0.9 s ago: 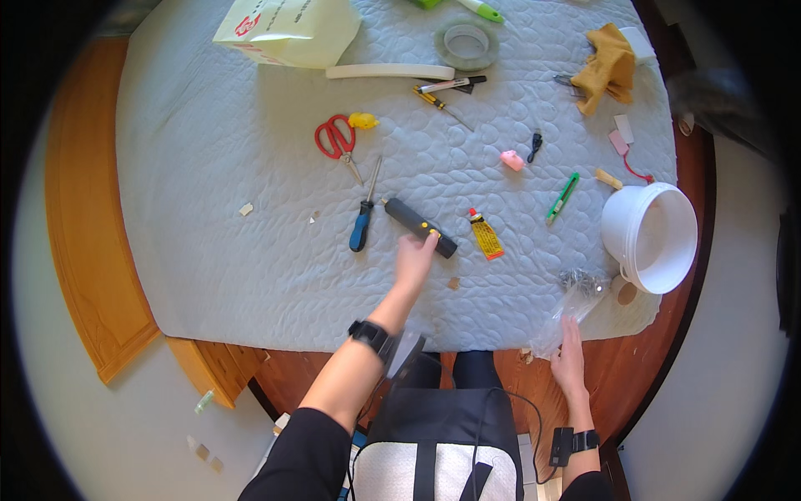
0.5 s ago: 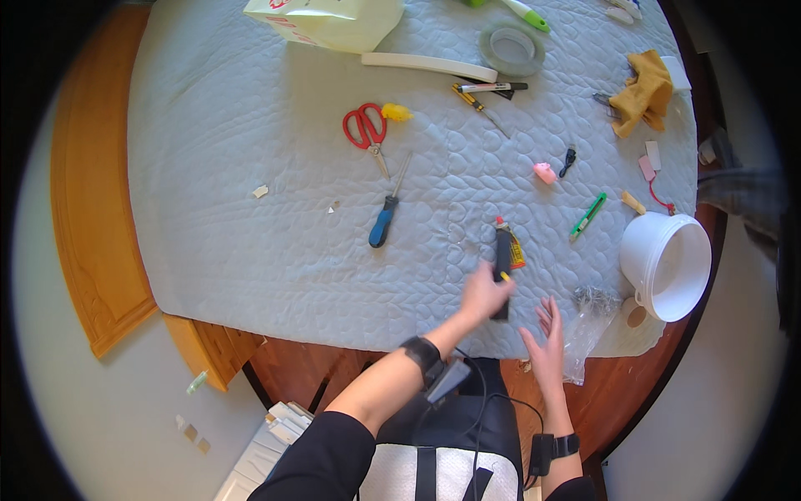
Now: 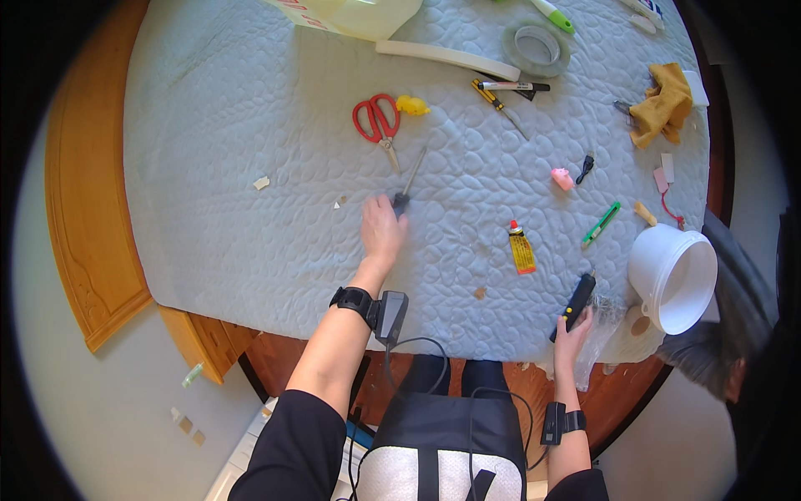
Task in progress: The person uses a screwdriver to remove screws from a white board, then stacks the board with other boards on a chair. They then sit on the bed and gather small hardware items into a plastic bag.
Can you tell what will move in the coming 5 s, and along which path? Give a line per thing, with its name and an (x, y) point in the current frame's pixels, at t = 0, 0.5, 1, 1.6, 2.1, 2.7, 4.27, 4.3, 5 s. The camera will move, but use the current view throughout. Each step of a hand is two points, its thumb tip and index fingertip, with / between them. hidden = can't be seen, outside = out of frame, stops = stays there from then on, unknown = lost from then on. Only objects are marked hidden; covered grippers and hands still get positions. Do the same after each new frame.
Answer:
blue-handled screwdriver: (400, 202) (486, 304) stops
red-handled scissors: (380, 127) (380, 127) (380, 127) (428, 183) (511, 274) stops
long white board: (449, 56) (449, 56) (449, 56) (449, 56) (449, 56) (449, 56) (468, 191) (466, 215) (471, 288)
left hand: (404, 218)/(390, 203) (489, 199)/(491, 187) (492, 202)/(487, 198) (438, 190)/(419, 174) (351, 205)/(345, 206) (264, 184)/(264, 178) (447, 182)/(442, 169) (453, 215)/(446, 202) (306, 211)/(305, 217)
right hand: (568, 314)/(590, 305) (531, 241)/(550, 214) (527, 246)/(549, 216) (536, 248)/(556, 213) (549, 242)/(564, 212) (553, 246)/(567, 215) (536, 247)/(556, 218) (537, 247)/(556, 218) (544, 247)/(558, 216)

